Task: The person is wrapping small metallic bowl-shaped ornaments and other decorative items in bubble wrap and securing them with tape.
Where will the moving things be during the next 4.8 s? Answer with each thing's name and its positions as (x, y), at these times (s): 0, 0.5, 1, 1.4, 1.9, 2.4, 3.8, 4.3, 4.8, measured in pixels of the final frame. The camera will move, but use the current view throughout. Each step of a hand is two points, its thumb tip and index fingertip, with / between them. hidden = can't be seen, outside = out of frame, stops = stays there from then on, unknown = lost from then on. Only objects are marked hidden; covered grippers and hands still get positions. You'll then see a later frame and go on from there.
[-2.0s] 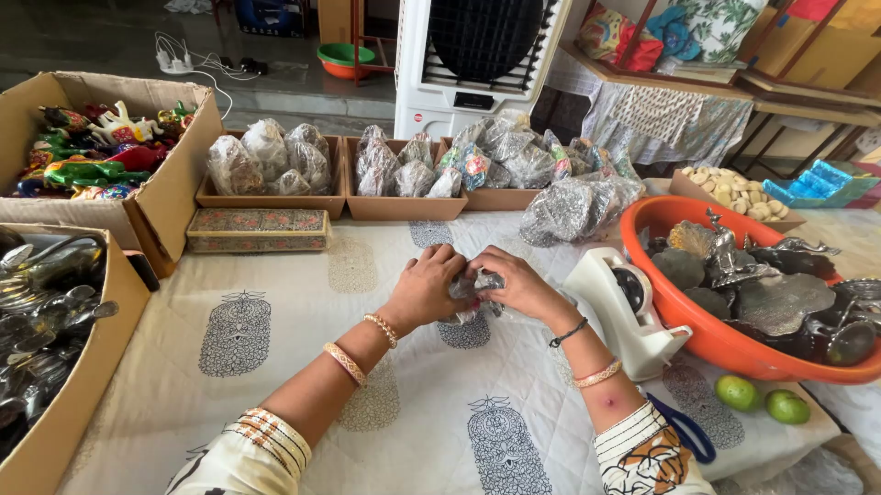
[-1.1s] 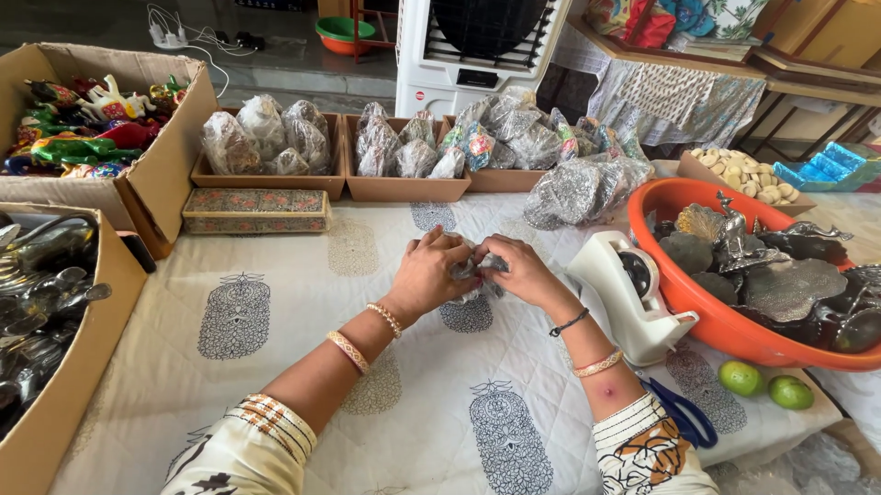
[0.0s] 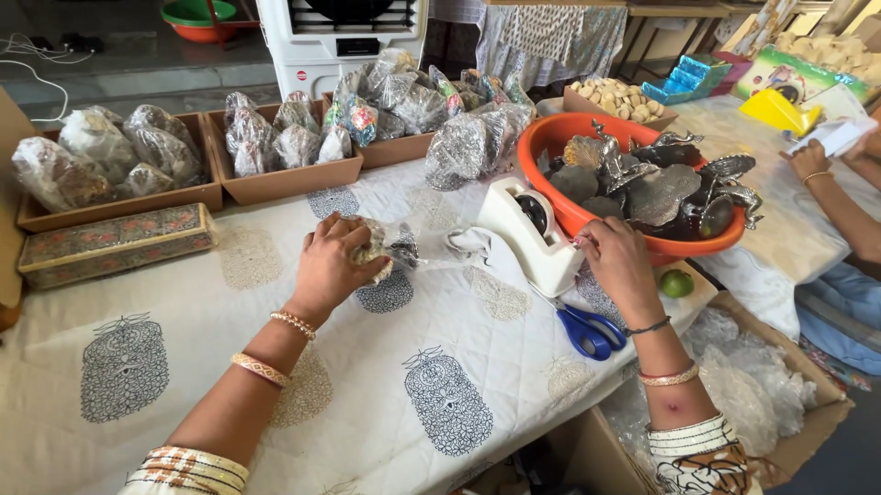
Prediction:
clear tape strip: hidden hidden (591, 247) (581, 267) (483, 260) (395, 244) (391, 247) (390, 243) hidden
left hand: (385, 264)/(367, 246) (387, 263)/(372, 243) (386, 263)/(371, 243) (387, 263)/(371, 244) (390, 261)/(372, 241) (388, 260)/(373, 237) (382, 252)/(372, 237) stops
right hand: (580, 242)/(587, 236) (575, 239)/(584, 235) (596, 253)/(599, 242) (580, 267)/(582, 267) (484, 267)/(485, 266) (396, 248)/(397, 250) (393, 251)/(400, 240) (392, 254)/(392, 245) (411, 232)/(410, 228)

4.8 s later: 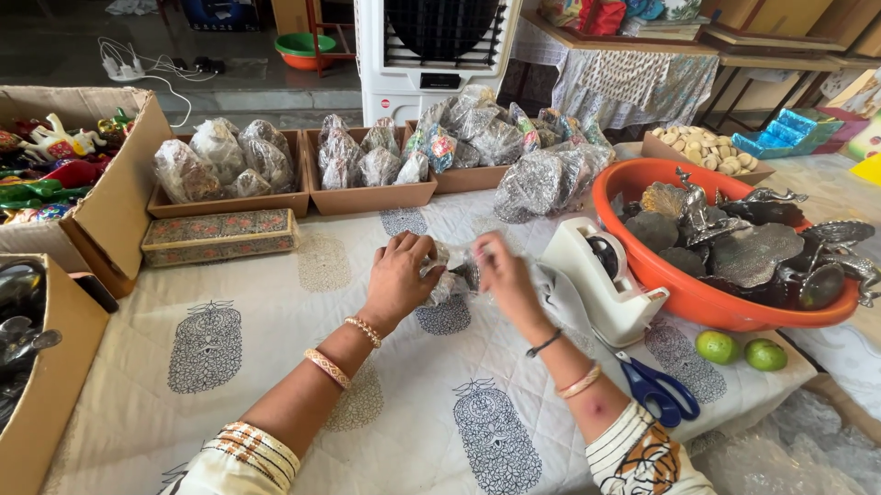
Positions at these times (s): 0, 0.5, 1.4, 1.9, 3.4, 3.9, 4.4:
plastic-wrapped metal ornament: (450, 274) (452, 278) (438, 281) (447, 286) (429, 316) (440, 334) (430, 340)
left hand: (441, 271)/(430, 258) (441, 270)/(452, 258) (445, 294)/(437, 268) (444, 288)/(431, 271) (438, 276)/(437, 276) (438, 291)/(426, 286) (438, 296)/(426, 284)
right hand: (472, 258)/(472, 255) (471, 299)/(473, 278) (459, 275)/(459, 265) (479, 304)/(473, 236) (455, 280)/(450, 270) (449, 286)/(444, 278) (452, 287)/(450, 282)

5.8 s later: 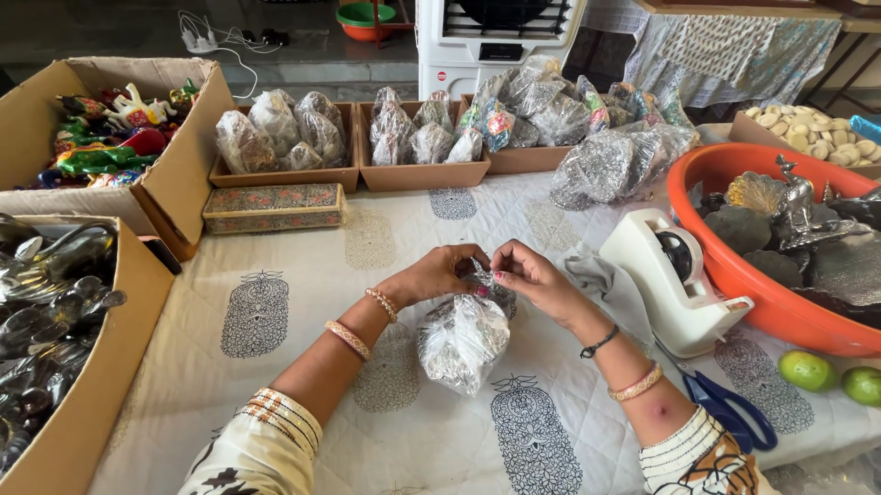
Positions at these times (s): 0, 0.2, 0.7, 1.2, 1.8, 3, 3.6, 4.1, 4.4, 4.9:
left hand: (483, 294)/(486, 276) (481, 294)/(487, 281) (462, 294)/(482, 283) (465, 313)/(484, 286) stops
right hand: (495, 278)/(494, 270) (494, 283)/(488, 275) (481, 309)/(465, 316) (488, 309)/(474, 312) (483, 296)/(476, 292) (481, 309)/(483, 293) (474, 329)/(454, 302) (455, 364)/(445, 324) (457, 361)/(444, 321) (467, 357)/(449, 311)

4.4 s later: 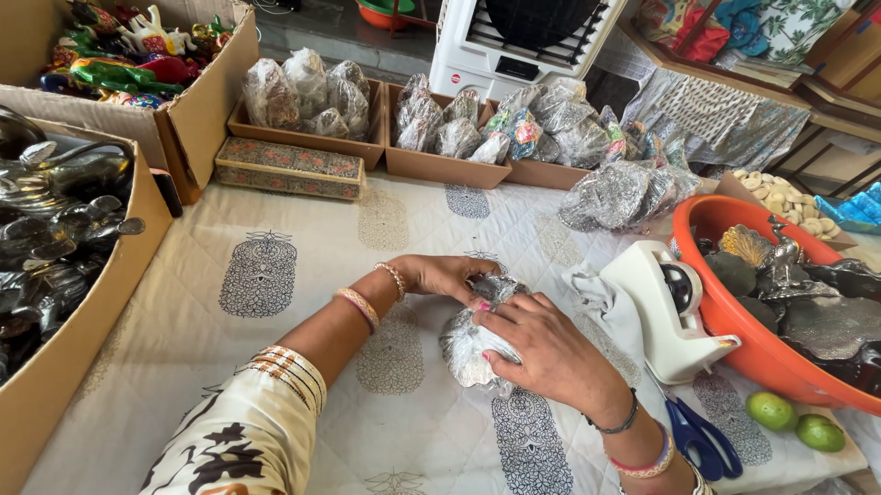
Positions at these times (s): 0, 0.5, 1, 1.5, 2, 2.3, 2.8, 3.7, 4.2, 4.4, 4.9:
plastic-wrapped metal ornament: (479, 340) (484, 342) (500, 346) (499, 351) (506, 350) (506, 348) (507, 349) (506, 351) (504, 353) (503, 354) (497, 361)
clear tape strip: hidden hidden hidden hidden hidden hidden hidden (736, 359) (701, 382) (665, 362) (495, 323)
left hand: (486, 313)/(501, 281) (492, 315)/(507, 290) (500, 323)/(513, 282) (484, 341)/(506, 313) (490, 342)/(504, 327) (492, 342)/(505, 327) (490, 342)/(505, 326) (489, 343)/(503, 326) (485, 346)/(502, 329) stops
right hand: (486, 358)/(477, 317) (495, 355)/(486, 308) (515, 364)/(516, 319) (513, 369)/(516, 318) (552, 348)/(561, 314) (752, 317)/(753, 313) (722, 332)/(727, 326) (740, 362)/(747, 356) (720, 375)/(719, 376) (671, 358)/(671, 346) (497, 334)/(509, 323)

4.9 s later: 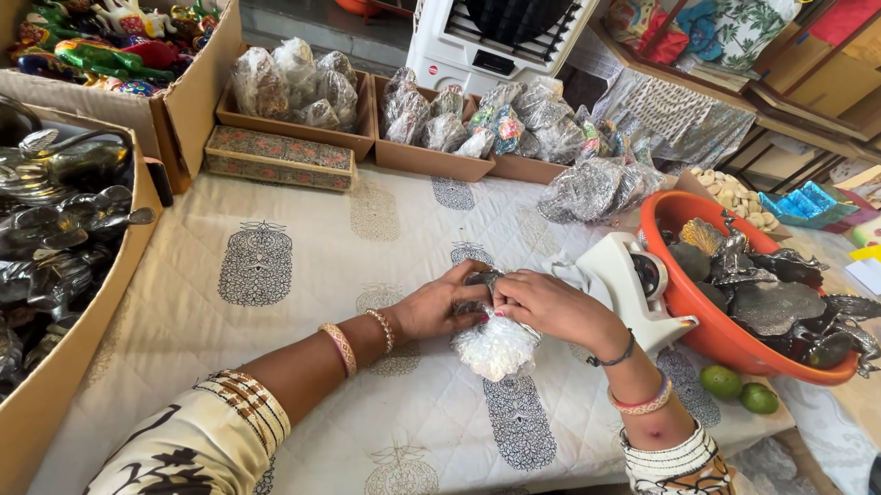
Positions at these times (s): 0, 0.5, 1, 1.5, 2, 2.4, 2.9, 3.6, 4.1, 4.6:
left hand: (477, 326)/(494, 305) (482, 323)/(494, 305) (490, 321)/(489, 298) (492, 318)/(496, 299) (493, 320)/(497, 277) (496, 293)/(478, 250) (473, 277)/(481, 271) (484, 286)/(482, 273) (481, 286)/(474, 273) (483, 284)/(481, 276)
right hand: (497, 312)/(507, 303) (495, 312)/(506, 286) (500, 309)/(505, 293) (508, 302)/(510, 287) (512, 284)/(508, 254) (498, 285)/(502, 267) (488, 284)/(492, 271) (496, 279)/(494, 269) (494, 273)/(494, 270) (493, 270)/(491, 271)

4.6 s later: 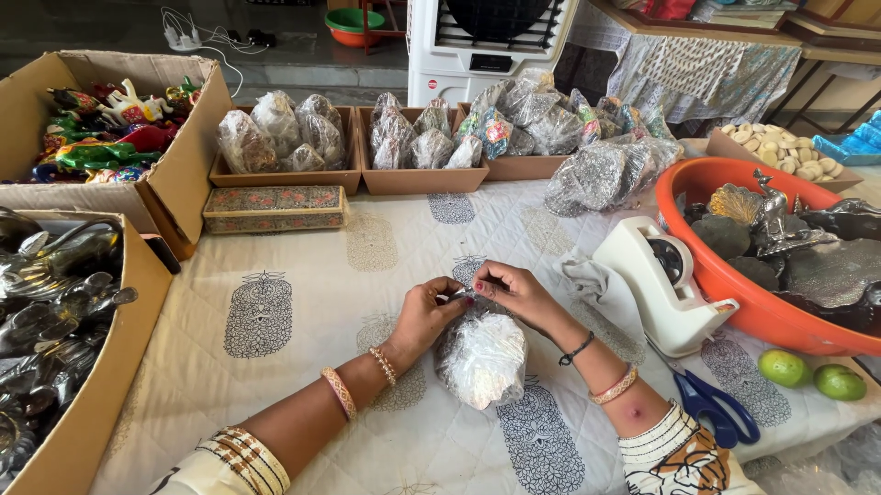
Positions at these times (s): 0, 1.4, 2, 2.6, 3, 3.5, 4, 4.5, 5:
clear tape strip: hidden hidden hidden hidden hidden (708, 317) (670, 333) (471, 279) (464, 282)
right hand: (475, 289)/(475, 289) (494, 257)/(487, 276) (691, 249)/(699, 251) (700, 293)/(708, 290) (718, 289)/(722, 290) (710, 322)/(710, 318) (669, 329)/(674, 329) (472, 271)/(480, 270) (462, 278)/(469, 282)

